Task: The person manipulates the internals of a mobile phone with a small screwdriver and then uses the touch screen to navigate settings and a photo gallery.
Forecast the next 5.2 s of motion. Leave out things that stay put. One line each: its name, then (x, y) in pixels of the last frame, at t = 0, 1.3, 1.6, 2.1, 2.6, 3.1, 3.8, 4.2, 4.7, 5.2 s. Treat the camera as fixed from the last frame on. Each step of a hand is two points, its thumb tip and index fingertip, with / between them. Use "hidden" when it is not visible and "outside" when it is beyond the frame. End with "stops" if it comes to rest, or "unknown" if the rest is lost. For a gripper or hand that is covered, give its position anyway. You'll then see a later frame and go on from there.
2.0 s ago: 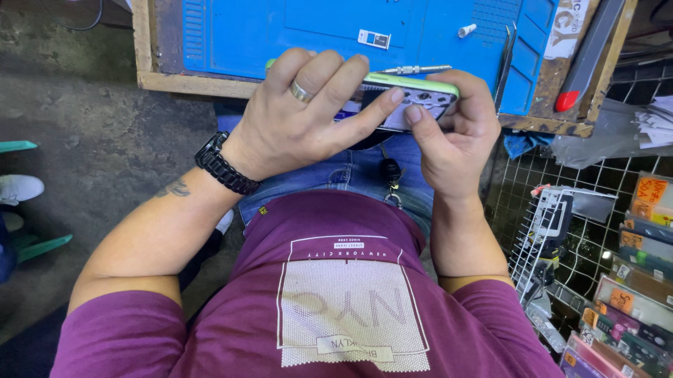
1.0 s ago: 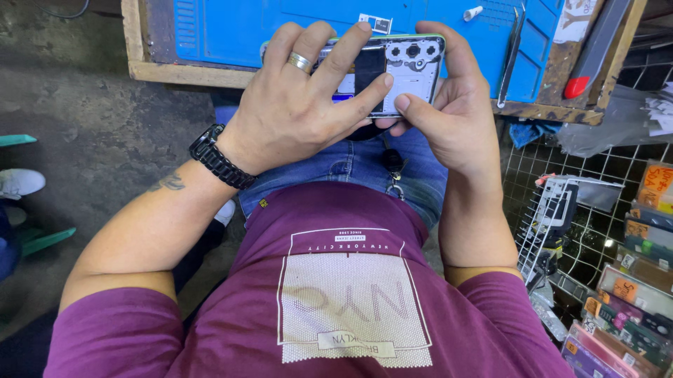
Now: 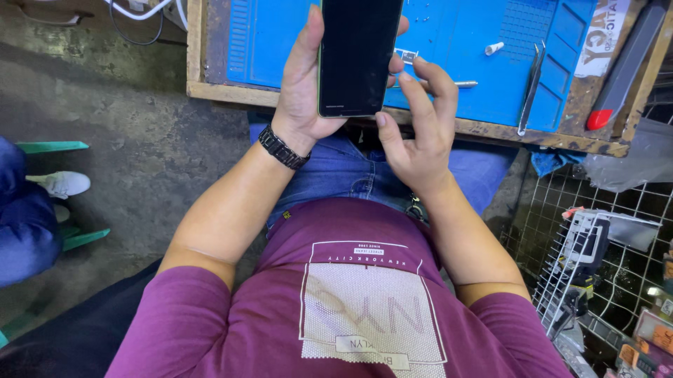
green-edged smartphone: (357, 44) (358, 50) (356, 51) (357, 50) (358, 51) (360, 50) (360, 40) (361, 33) (363, 35) (369, 33)
left hand: (306, 9)/(381, 7) (308, 14)/(379, 16) (306, 15)/(380, 17) (305, 15)/(381, 19) (309, 15)/(382, 19) (309, 16)/(381, 18) (305, 9)/(383, 11) (303, 8)/(383, 10) (305, 8)/(385, 13) (312, 14)/(382, 22)
right hand: (379, 112)/(401, 73) (369, 128)/(364, 112) (369, 123)/(366, 108) (376, 124)/(375, 111) (372, 127)/(371, 109) (340, 133)/(336, 111) (359, 126)/(363, 105) (366, 118)/(371, 98) (393, 97)/(403, 74) (387, 73)/(408, 28)

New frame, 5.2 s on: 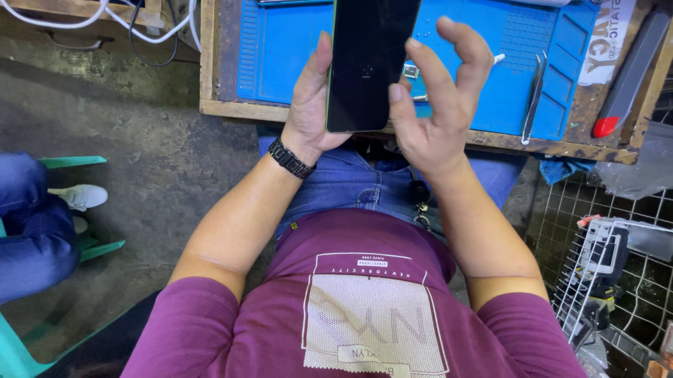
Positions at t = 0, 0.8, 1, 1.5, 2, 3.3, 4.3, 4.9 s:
right hand: (390, 89)/(407, 46) (379, 62)/(411, 10) (396, 62)/(425, 18) (406, 74)/(422, 37) (398, 87)/(420, 53) (375, 82)/(401, 28) (383, 86)/(413, 44) (387, 99)/(407, 68)

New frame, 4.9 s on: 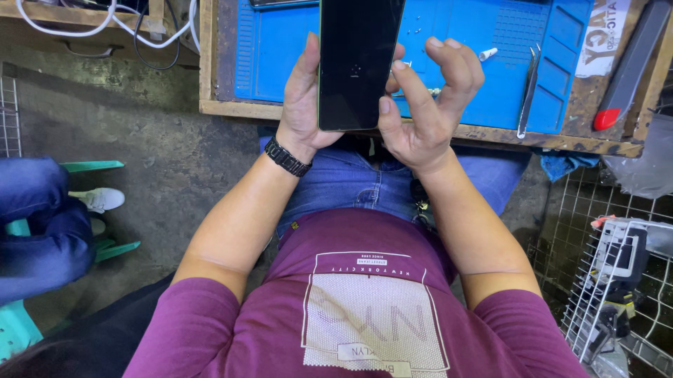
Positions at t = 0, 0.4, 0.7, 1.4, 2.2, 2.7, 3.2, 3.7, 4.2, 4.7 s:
left hand: (304, 36)/(378, 37) (303, 36)/(375, 36) (303, 35)/(375, 37) (309, 40)/(369, 40) (311, 41)/(367, 39) (314, 43)/(364, 40) (315, 47)/(367, 40) (316, 46)/(367, 39) (318, 47)/(366, 39) (314, 41)/(381, 41)
right hand: (379, 97)/(397, 66) (377, 104)/(384, 78) (375, 104)/(382, 78) (359, 85)/(374, 41) (371, 55)/(393, 4) (363, 64)/(382, 12) (338, 65)/(354, 2) (344, 68)/(362, 3) (342, 67)/(363, 1) (388, 77)/(414, 30)

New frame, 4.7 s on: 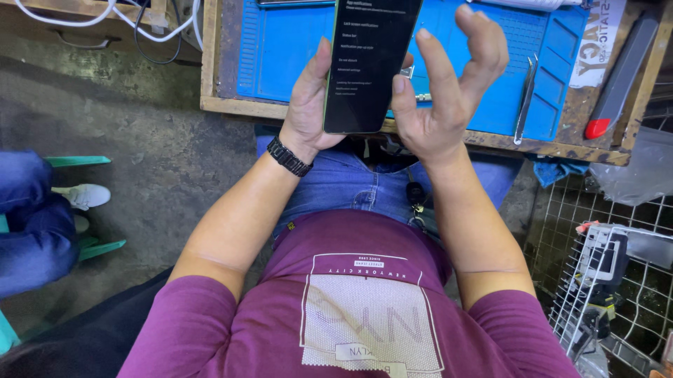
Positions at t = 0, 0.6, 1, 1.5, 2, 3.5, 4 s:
right hand: (391, 78)/(419, 33) (380, 99)/(396, 68) (375, 99)/(388, 64) (372, 100)/(385, 66) (370, 101)/(383, 67) (376, 99)/(389, 66) (376, 98)/(389, 66)

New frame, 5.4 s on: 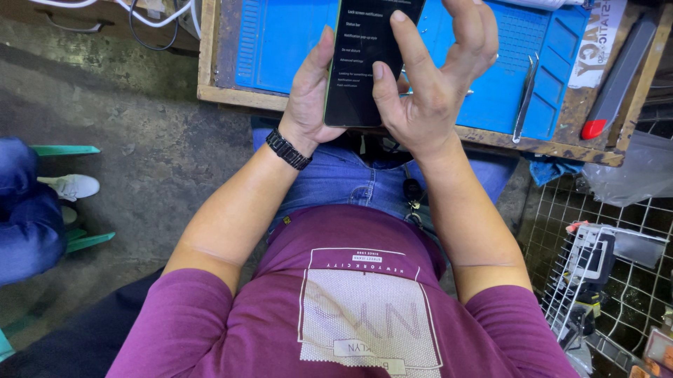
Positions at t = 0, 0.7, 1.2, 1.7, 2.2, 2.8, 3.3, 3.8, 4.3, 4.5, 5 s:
right hand: (373, 66)/(396, 18) (380, 71)/(405, 27) (380, 74)/(404, 32) (379, 76)/(400, 36) (382, 84)/(400, 50) (384, 74)/(406, 34) (383, 64)/(406, 21) (389, 54)/(417, 7) (390, 68)/(415, 28) stops

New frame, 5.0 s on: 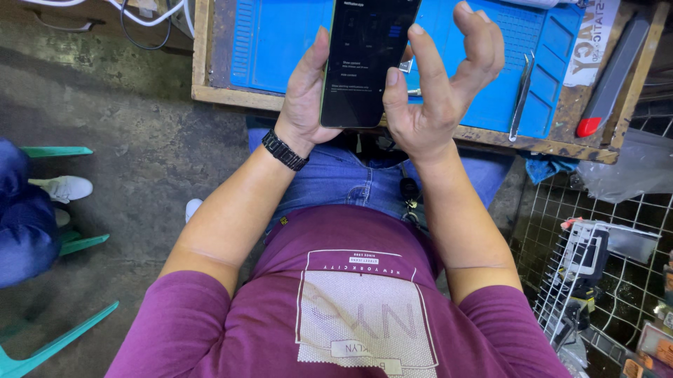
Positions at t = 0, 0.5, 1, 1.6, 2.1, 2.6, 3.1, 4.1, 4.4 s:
right hand: (387, 69)/(412, 29) (384, 67)/(410, 27) (377, 82)/(394, 45) (353, 97)/(365, 63) (367, 90)/(379, 58) (379, 86)/(395, 53) (367, 94)/(380, 62) (371, 103)/(382, 76) (375, 113)/(383, 89)

